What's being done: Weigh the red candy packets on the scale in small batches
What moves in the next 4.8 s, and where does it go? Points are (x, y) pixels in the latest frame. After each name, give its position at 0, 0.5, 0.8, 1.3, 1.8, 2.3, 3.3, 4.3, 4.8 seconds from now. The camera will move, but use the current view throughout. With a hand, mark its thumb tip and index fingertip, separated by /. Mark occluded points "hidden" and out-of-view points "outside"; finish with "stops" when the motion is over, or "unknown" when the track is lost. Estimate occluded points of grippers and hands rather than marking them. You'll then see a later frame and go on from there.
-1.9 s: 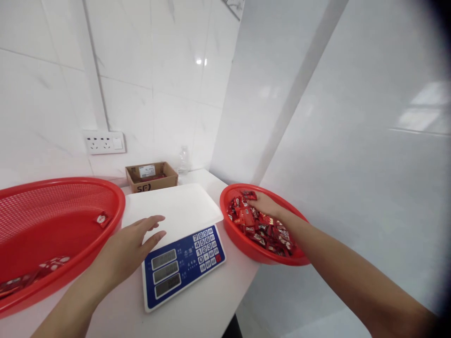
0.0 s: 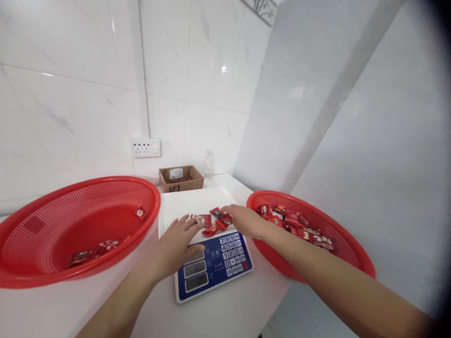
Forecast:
large red-orange candy packet: hidden hidden (276, 225) (272, 225) (212, 209) (208, 210) (208, 210) (211, 204) (208, 216)
left hand: (202, 246)/(207, 224) (202, 244)/(206, 223) (202, 242)/(204, 222) (202, 243)/(205, 222) (201, 246)/(203, 223) (188, 222)/(188, 209) (206, 222)/(204, 208) (215, 210)/(216, 196) (202, 212)/(199, 203)
right hand: (235, 219)/(218, 211) (245, 203)/(240, 201) unknown

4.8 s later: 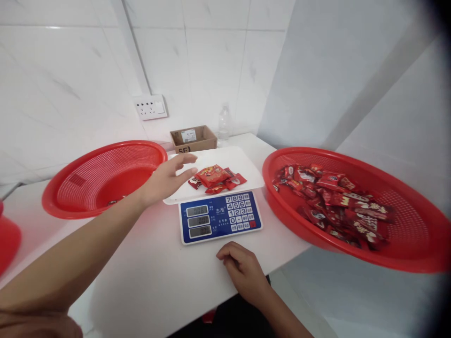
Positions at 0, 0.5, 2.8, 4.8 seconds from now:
red plastic basket: (7, 239) (7, 239) (80, 192) (92, 191)
left hand: (197, 168)/(197, 160) (137, 239)/(142, 233) (89, 193)/(101, 191) (149, 172)/(147, 167)

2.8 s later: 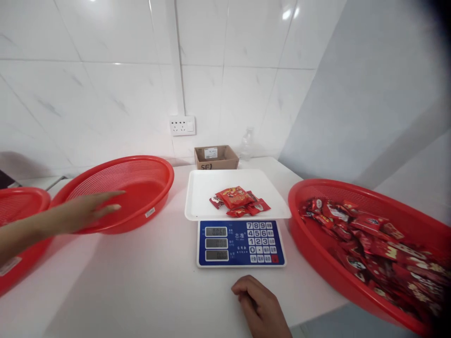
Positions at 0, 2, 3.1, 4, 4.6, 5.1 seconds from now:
red plastic basket: (116, 194) (123, 194) (123, 194) (122, 197) (118, 204) (129, 201)
first handful of small red candy packets: (245, 207) (245, 207) (233, 202) (248, 199) (212, 174) hidden
left hand: (125, 198)/(132, 195) (176, 185)/(173, 179) (175, 207)/(176, 193) (163, 211)/(178, 196) (162, 222)/(179, 203) unknown
right hand: (244, 292)/(234, 298) (246, 300)/(233, 298) (230, 206)/(228, 209) (246, 207)/(240, 198) (216, 180)/(205, 178) (226, 183)/(222, 170)

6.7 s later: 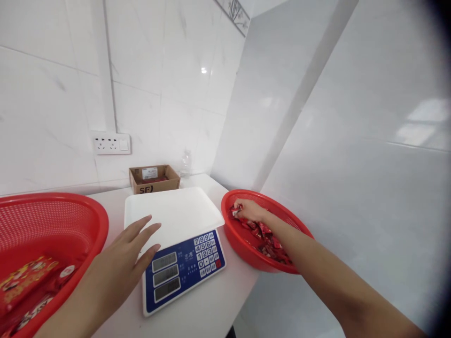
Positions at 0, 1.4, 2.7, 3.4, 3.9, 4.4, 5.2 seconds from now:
second handful of small red candy packets: (237, 210) (183, 226) (179, 228) (184, 227) stops
left hand: (155, 243)/(158, 225) (172, 265)/(171, 239) (171, 266)/(174, 236) (169, 261)/(171, 236) (169, 263)/(172, 237) (165, 263)/(170, 237) (164, 261)/(170, 237)
right hand: (236, 217)/(234, 211) (204, 220)/(185, 212) (187, 225)/(171, 221) (242, 233)/(235, 216) unknown

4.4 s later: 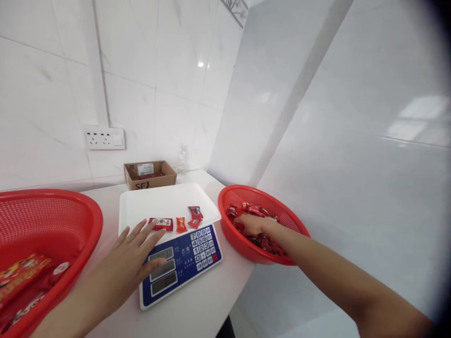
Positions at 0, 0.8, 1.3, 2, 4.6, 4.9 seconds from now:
large red and white candy packet: hidden hidden (238, 203) (181, 209) stops
left hand: (161, 258)/(166, 233) (160, 256)/(166, 232) (160, 259)/(165, 234) (141, 233)/(143, 221) unknown
right hand: (245, 235)/(240, 232) (245, 213)/(243, 194) (241, 197)/(231, 186) (221, 225)/(218, 216) unknown

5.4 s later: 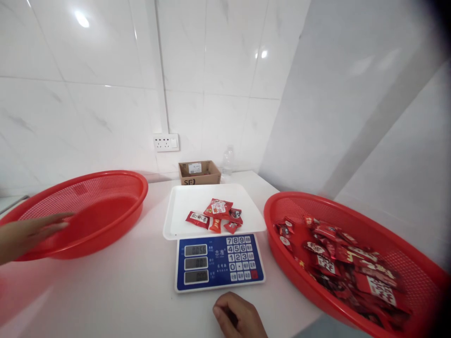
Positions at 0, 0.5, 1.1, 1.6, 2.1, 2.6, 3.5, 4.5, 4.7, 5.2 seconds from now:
red plastic basket: hidden (87, 227) (91, 232) (91, 232) (91, 232) (91, 232) (91, 232) hidden hidden (129, 217)
second handful of small red candy packets: (216, 223) (216, 223) (216, 223) (216, 223) (223, 214) (250, 205) (181, 192) hidden hidden hidden
large red and white candy packet: (218, 207) (218, 207) (223, 207) (172, 195) (154, 217) (134, 243) (134, 243) (134, 243) hidden hidden
right hand: (214, 307)/(216, 320) (213, 306)/(215, 319) (217, 306)/(215, 315) (217, 306)/(216, 318) (217, 307)/(215, 318) (217, 306)/(215, 314) (218, 304)/(216, 316) (217, 308)/(214, 318) (230, 313)/(224, 314) (356, 309)/(343, 311)

